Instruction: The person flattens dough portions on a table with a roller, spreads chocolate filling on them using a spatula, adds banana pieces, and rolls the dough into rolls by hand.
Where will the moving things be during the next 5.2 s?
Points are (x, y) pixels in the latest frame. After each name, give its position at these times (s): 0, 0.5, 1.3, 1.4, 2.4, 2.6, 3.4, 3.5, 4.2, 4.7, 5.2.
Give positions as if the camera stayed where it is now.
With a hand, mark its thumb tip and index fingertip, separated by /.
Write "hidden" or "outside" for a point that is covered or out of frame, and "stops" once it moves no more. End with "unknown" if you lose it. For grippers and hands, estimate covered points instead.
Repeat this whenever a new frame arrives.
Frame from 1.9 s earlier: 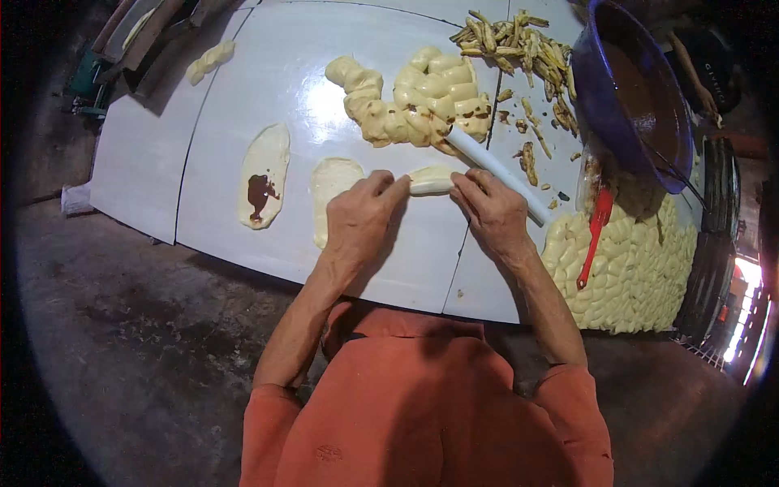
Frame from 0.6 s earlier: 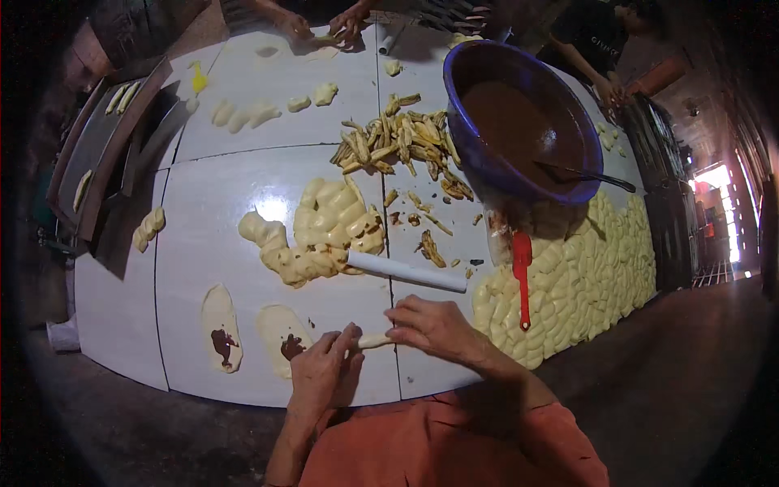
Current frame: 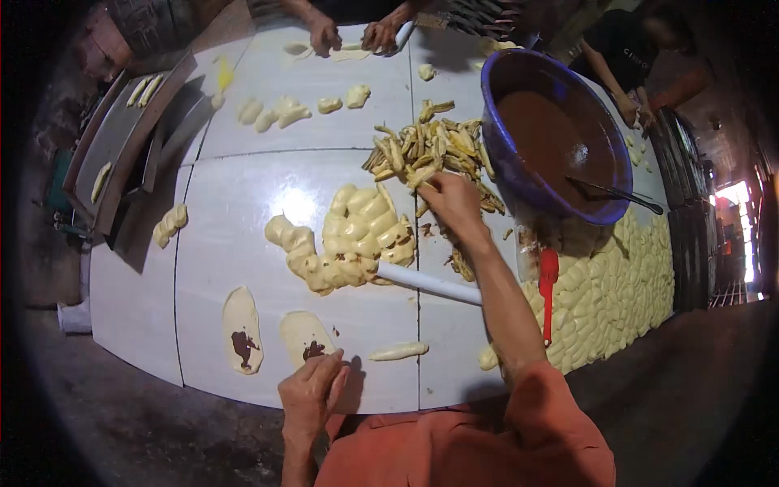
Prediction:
oval dough piece with chocolate filling: (307, 341) (307, 341) (307, 341) (307, 341) (315, 339) (317, 339) (313, 333) (312, 333) (314, 331) stops
small banana strip: hidden hidden (485, 212) (485, 213) (319, 364) (322, 360) hidden hidden hidden hidden hidden
left hand: (345, 369)/(339, 350) (352, 357)/(349, 339) (363, 361)/(361, 343) (363, 362)/(361, 345) (314, 383)/(309, 375) (315, 382)/(311, 374) (295, 357)/(290, 347) (299, 362)/(295, 346) (301, 360)/(299, 347) (316, 353)/(297, 313) (304, 351)/(294, 319)
right hand: (424, 185)/(428, 179) (443, 208)/(446, 195) (483, 216)/(484, 209) (483, 216)/(484, 208) (324, 367)/(323, 355) (331, 366)/(327, 351) (340, 341)/(337, 329) (339, 345)/(333, 330) (337, 342)/(334, 330) (325, 358)/(314, 312) (337, 339)/(325, 315)

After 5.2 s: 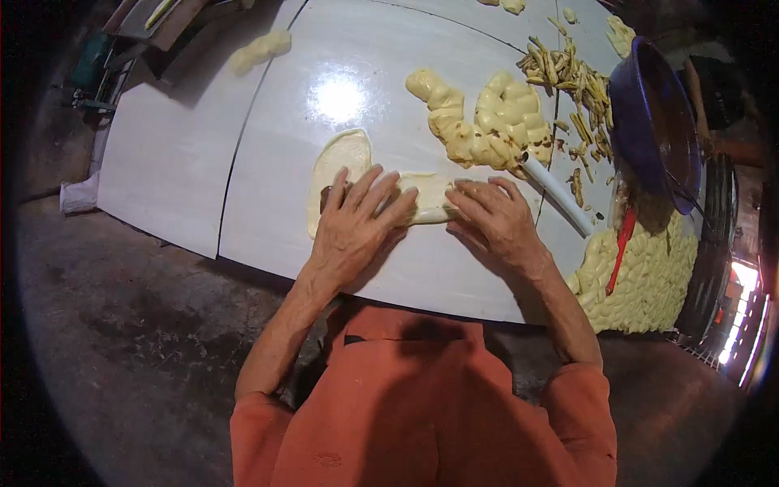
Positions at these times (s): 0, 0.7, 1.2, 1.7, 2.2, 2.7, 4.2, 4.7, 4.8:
oval dough piece with chocolate filling: (425, 202) (425, 189) (426, 181) (477, 197) (517, 239) stops
small banana strip: hidden hidden hidden hidden hidden hidden (489, 153) (329, 206) (326, 210)
left hand: (405, 229)/(409, 187) (398, 208)/(411, 184) (400, 184)/(405, 159) (449, 201)/(455, 188) (494, 248)/(499, 232) (468, 239)/(493, 222) (500, 153)/(490, 151) (325, 209)/(315, 202) (320, 210)/(310, 198)
right hand: (452, 222)/(451, 191) (455, 203)/(450, 180) (453, 190)/(444, 161) (502, 204)/(497, 191) (523, 253)/(524, 230) (510, 256)/(518, 231) (566, 190)/(557, 181) (352, 222)/(354, 206) (346, 226)/(350, 208)

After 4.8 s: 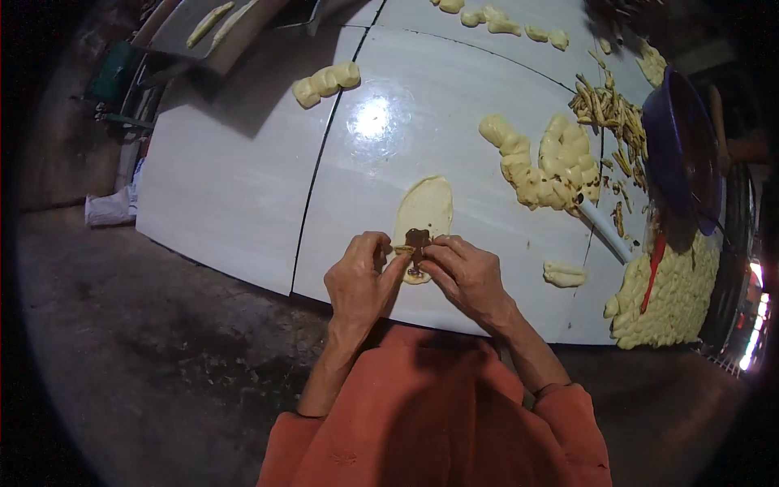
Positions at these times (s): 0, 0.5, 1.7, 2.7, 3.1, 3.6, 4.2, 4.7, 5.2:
long oval dough piece with chocolate filling: (422, 226) (422, 226) (422, 225) (424, 213) (426, 212) (426, 208) (429, 204) (431, 193) (431, 183)
left hand: (400, 249)/(388, 237) (403, 255)/(405, 243) (392, 244)/(395, 235) (392, 232)/(398, 217) (426, 252)/(425, 175) (410, 248)/(403, 160) (401, 227)/(407, 208) (404, 218)/(412, 201) (409, 199)/(415, 177)
right hand: (426, 264)/(429, 247) (433, 263)/(432, 250) (444, 259)/(443, 243) (448, 245)/(453, 230) (435, 240)/(448, 186) (438, 237)/(456, 179) (445, 237)/(446, 218) (447, 229)/(445, 210) (454, 204)/(449, 181)

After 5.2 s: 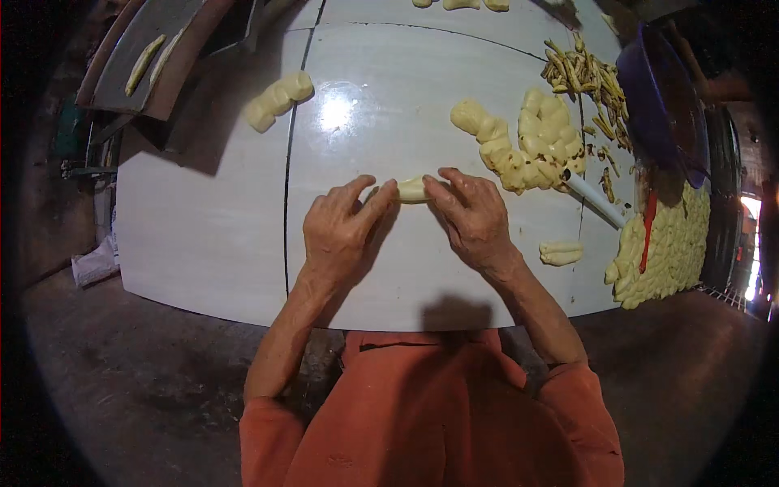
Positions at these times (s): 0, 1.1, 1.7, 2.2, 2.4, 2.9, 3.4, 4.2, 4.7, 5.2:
long oval dough piece with chocolate filling: (411, 191) (545, 292) stops
pale yellow dough portion: (466, 114) (466, 114) (464, 116) (502, 66) (525, 33) (520, 76) (575, 88) (416, 256) (421, 253) (419, 247)
left hand: (390, 207)/(392, 184) (515, 310)/(525, 289) (462, 153)/(435, 139) (491, 123)/(489, 127) (489, 123)/(486, 125) (507, 116)/(503, 108) (492, 139)/(493, 112) (415, 278)/(394, 235) (434, 311)/(423, 255) (441, 318)/(429, 272)
right hand: (438, 203)/(429, 180) (539, 304)/(546, 282) (468, 120)/(476, 103) (493, 76)/(488, 49) (516, 43)/(515, 18) (508, 86)/(506, 52) (573, 114)/(555, 77) (433, 259)/(436, 220) (426, 302)/(432, 242) (591, 204)/(598, 185)

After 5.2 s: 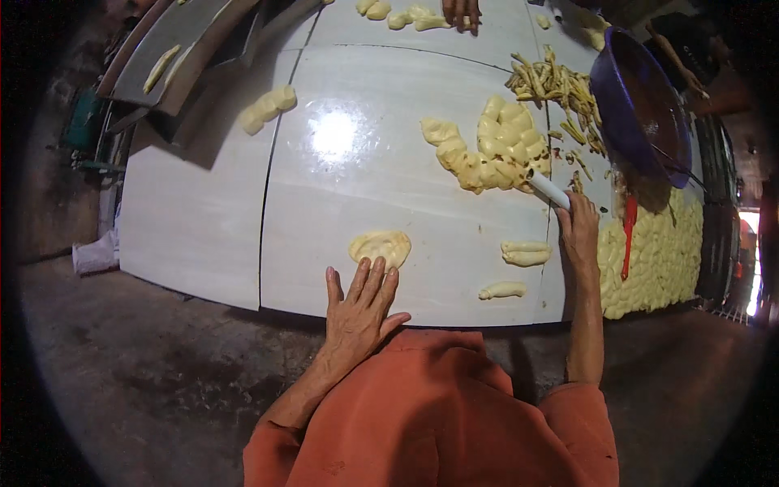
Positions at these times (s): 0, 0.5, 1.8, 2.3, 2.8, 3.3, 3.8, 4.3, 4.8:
white rolling pin: (560, 198) (391, 243) (389, 282) (380, 242) (387, 246) (388, 233) (378, 222) (376, 198) (397, 286)
left hand: (405, 315)/(392, 268) (368, 263)/(345, 228) (388, 296)/(368, 258) (354, 221)/(331, 190) (384, 262)/(372, 221) (380, 295)/(379, 282) (355, 222)/(333, 189) (346, 174)/(331, 134) (392, 302)/(376, 262)
right hand: (561, 208)/(567, 188) (398, 260)/(388, 220) (417, 283)/(405, 255) (393, 214)/(396, 176) (402, 261)/(392, 230) (422, 287)/(409, 272) (392, 208)/(390, 172) (396, 213)/(387, 182) (420, 300)/(400, 274)

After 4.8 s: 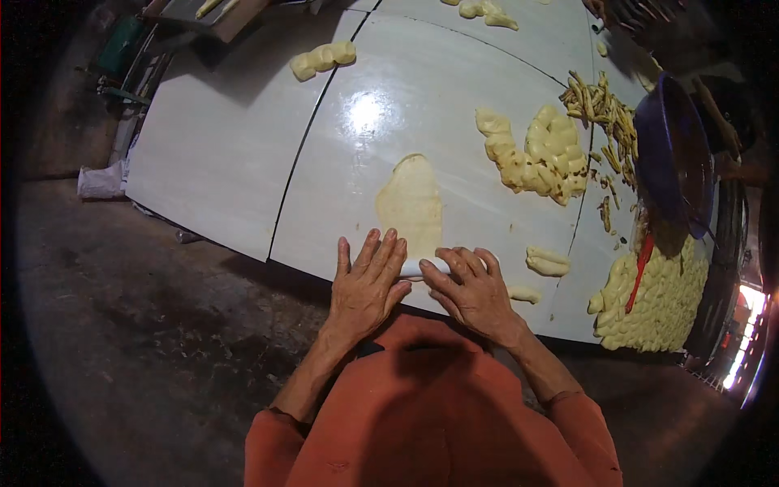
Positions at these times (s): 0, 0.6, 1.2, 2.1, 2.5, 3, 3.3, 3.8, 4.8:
white rolling pin: (416, 268) (498, 192) stops
red spatula: (640, 267) (640, 267) (640, 267) (655, 275) (684, 200) (662, 180) (665, 187) (674, 195) (457, 217)
left hand: (407, 283)/(401, 238) (420, 203)/(402, 159) (393, 238)/(380, 193) (323, 242)/(287, 231) (335, 251)/(289, 244) (334, 252)/(290, 245) (340, 251)/(295, 244) (329, 252)/(292, 245) (390, 255)/(349, 235)
right hand: (436, 287)/(424, 255) (400, 226)/(418, 166) (626, 254)/(637, 250) (655, 269)/(652, 267) (686, 194)/(690, 188) (664, 179)/(662, 174) (667, 186)/(662, 188) (678, 192)/(672, 196) (463, 223)/(463, 212)

